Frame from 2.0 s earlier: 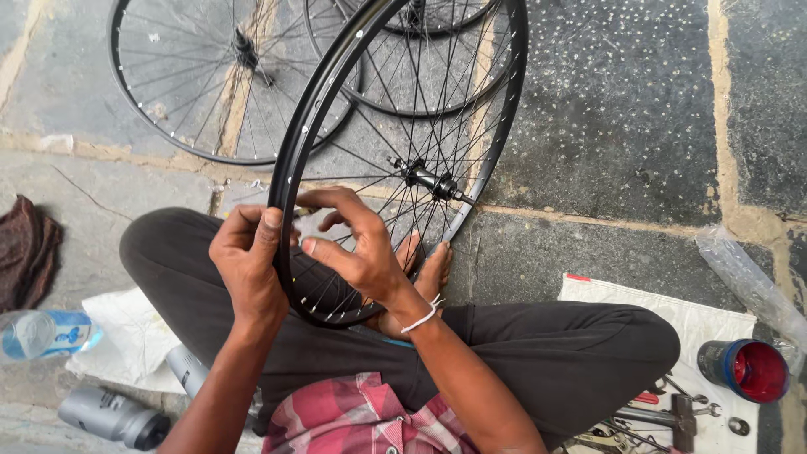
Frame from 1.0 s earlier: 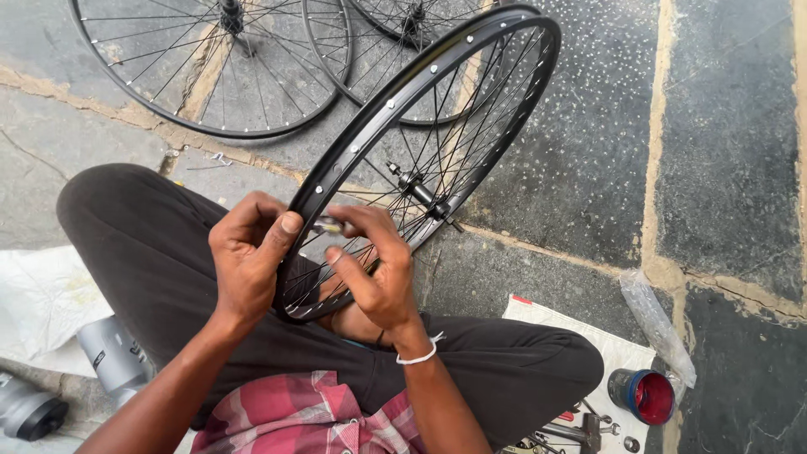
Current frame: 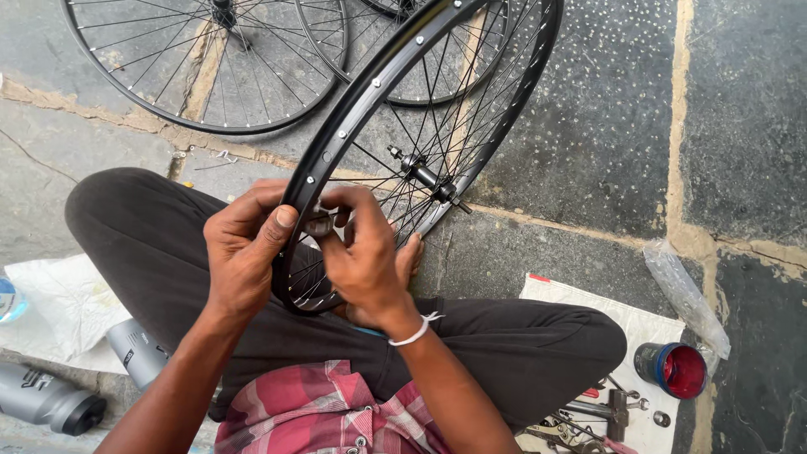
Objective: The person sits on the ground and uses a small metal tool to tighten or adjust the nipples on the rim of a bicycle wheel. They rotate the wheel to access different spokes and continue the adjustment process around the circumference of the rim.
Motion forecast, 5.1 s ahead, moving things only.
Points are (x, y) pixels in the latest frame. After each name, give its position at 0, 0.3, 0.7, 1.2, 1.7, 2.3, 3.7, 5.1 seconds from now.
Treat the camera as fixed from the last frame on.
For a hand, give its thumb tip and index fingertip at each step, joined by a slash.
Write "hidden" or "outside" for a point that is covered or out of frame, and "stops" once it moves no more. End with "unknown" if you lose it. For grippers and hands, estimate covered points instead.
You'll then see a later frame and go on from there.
black spoked bicycle wheel: (419, 158) (423, 152) (421, 153) (430, 161) (412, 165) (410, 192) (401, 159) (384, 162)
small round metal spoke wrench: (318, 223) (315, 210) (356, 202) (318, 218) (318, 232) hidden hidden hidden
left hand: (286, 218)/(300, 205) (283, 199)/(291, 198) (296, 174)/(290, 205) (285, 210)/(286, 210) (293, 215)/(293, 213) (345, 212)/(356, 201) (359, 247)/(334, 209) (355, 249)/(364, 212)
right hand: (322, 221)/(329, 199) (311, 239)/(324, 210) (345, 225)/(374, 193) (331, 236)/(321, 208) (318, 248)/(326, 216) (341, 245)/(363, 214) (398, 222)/(401, 194) (350, 249)/(370, 228)

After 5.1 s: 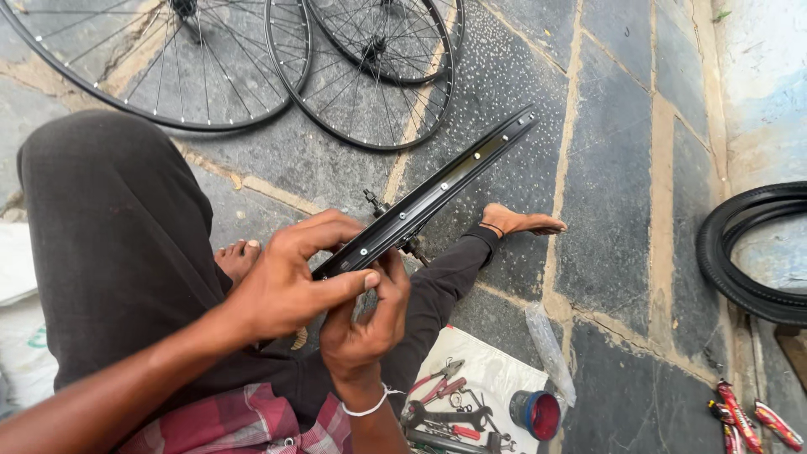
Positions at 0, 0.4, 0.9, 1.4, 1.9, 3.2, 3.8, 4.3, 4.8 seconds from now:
black spoked bicycle wheel: (410, 212) (415, 207) (402, 211) (435, 177) (463, 160) (452, 155) (451, 159) stops
left hand: (369, 281)/(377, 248) (368, 269)/(363, 229) (370, 254)/(366, 208) (427, 203)/(423, 154) (431, 197)/(414, 158) (424, 203)/(423, 159) (414, 202)/(418, 156) (404, 217)/(417, 174) (419, 212)/(426, 166)
right hand: (355, 279)/(373, 263) (365, 259)/(385, 247) (368, 254)/(361, 248) (426, 196)/(430, 170) (444, 182)/(443, 158) (420, 194)/(438, 187) (414, 207)/(407, 186) (414, 217)/(426, 188) (422, 211)/(440, 185)

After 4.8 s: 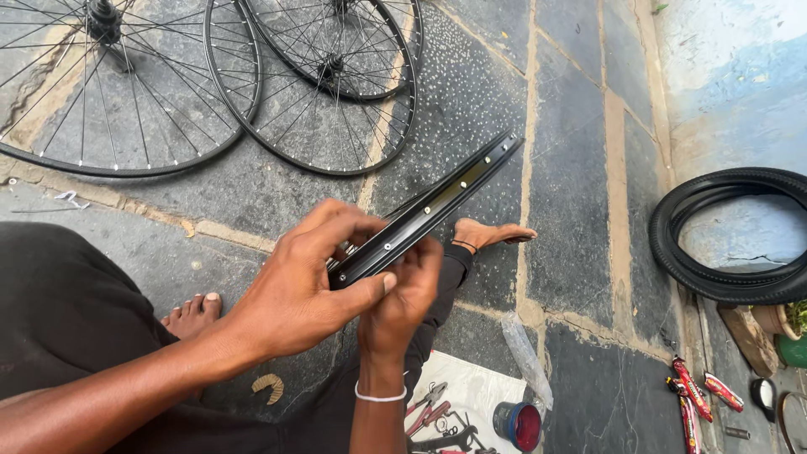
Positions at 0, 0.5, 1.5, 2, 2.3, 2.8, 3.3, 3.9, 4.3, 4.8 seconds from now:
black spoked bicycle wheel: (410, 224) (405, 218) (426, 214) (403, 208) (398, 205) (414, 219) (398, 218) (376, 268) (368, 271) (363, 260)
small round metal spoke wrench: hidden hidden (411, 255) hidden hidden hidden (450, 251) (424, 121) (437, 127) (450, 121)
left hand: (383, 281)/(386, 229) (386, 271)/(373, 219) (388, 269)/(385, 217) (372, 268)/(360, 219) (371, 264)/(348, 229) (376, 280)/(360, 216) (368, 280)/(358, 220) outside (233, 432)/(236, 415) (231, 436)/(233, 424)
right hand: (387, 272)/(403, 237) (388, 276)/(393, 234) (414, 274)/(410, 263) (376, 266)/(372, 216) (381, 251)/(368, 235) (376, 251)/(394, 238) (422, 259)/(444, 231) (413, 140)/(421, 127) (430, 144)/(438, 134) (440, 138)/(439, 131)

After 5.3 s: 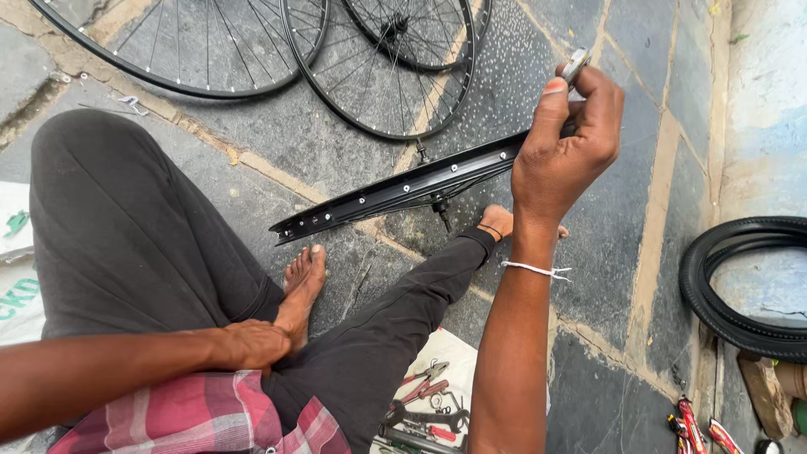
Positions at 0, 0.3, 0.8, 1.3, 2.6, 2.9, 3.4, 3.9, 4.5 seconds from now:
black spoked bicycle wheel: (429, 183) (430, 185) (480, 181) (492, 127) (490, 116) (485, 118) stops
small round metal spoke wrench: (575, 66) (569, 64) (522, 215) (450, 190) hidden hidden hidden hidden hidden
left hand: (260, 368)/(262, 357) (295, 350)/(312, 333) (468, 216)/(473, 162) (453, 174)/(461, 137) (456, 172)/(438, 137) (448, 171)/(440, 135) (451, 164)/(444, 126) (434, 174)/(438, 126) (441, 166)/(442, 113)
right hand: (560, 81)/(558, 76) (557, 83)/(554, 72) (500, 233)/(540, 214) (447, 187)/(466, 171) (444, 156)/(443, 131) (444, 172)/(468, 156) (439, 164)/(455, 155) (443, 156)/(445, 142) (435, 147)/(439, 122)

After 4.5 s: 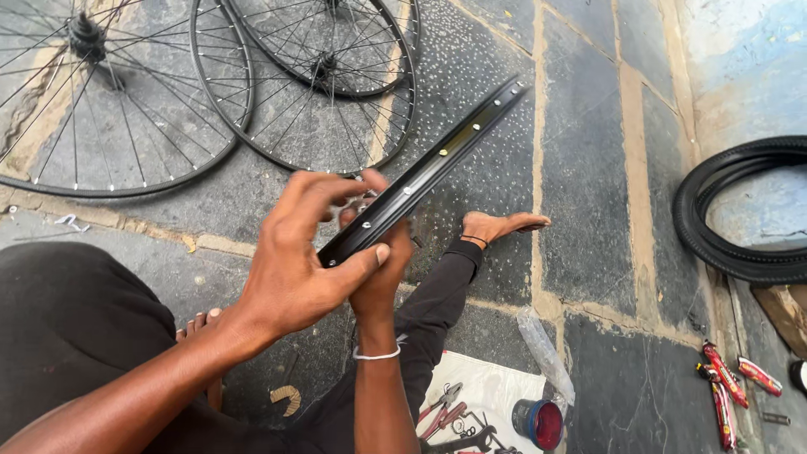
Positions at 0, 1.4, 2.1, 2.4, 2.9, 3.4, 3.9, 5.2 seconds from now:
black spoked bicycle wheel: (406, 192) (402, 193) (394, 185) (390, 185) (393, 186) (395, 196) (388, 190) (412, 176)
left hand: (372, 251)/(360, 196) (374, 252)/(365, 190) (361, 244)/(340, 205) (362, 238)/(336, 212) (368, 242)/(340, 214) (378, 255)/(370, 203) (370, 247)/(354, 196) (366, 245)/(336, 209)
right hand: (372, 214)/(372, 185) (346, 250)/(364, 230) (372, 254)/(370, 194) (388, 230)/(385, 211) (387, 236)/(385, 219) (380, 223)/(383, 206) (358, 243)/(374, 225) (374, 233)/(371, 212)

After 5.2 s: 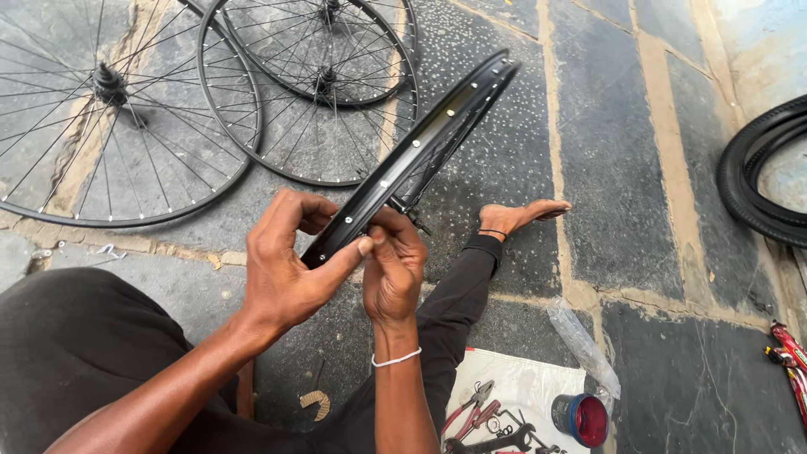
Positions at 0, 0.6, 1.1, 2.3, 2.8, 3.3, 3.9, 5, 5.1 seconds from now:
black spoked bicycle wheel: (403, 170) (397, 178) (392, 177) (395, 179) (409, 180) (400, 181) (386, 173) (382, 184) (383, 182)
left hand: (366, 243)/(333, 212) (364, 250)/(335, 215) (362, 247)/(334, 234) (362, 251)/(349, 198) (363, 253)/(336, 185) (358, 254)/(347, 205) (366, 236)/(352, 186) (358, 242)/(348, 180) (356, 237)/(348, 177)
right hand: (378, 231)/(373, 211) (381, 225)/(370, 210) (371, 234)/(361, 207) (360, 243)/(367, 216) (361, 261)/(367, 210) (332, 258)/(360, 225) (376, 227)/(382, 205) (354, 231)/(365, 225) (355, 245)/(348, 237)

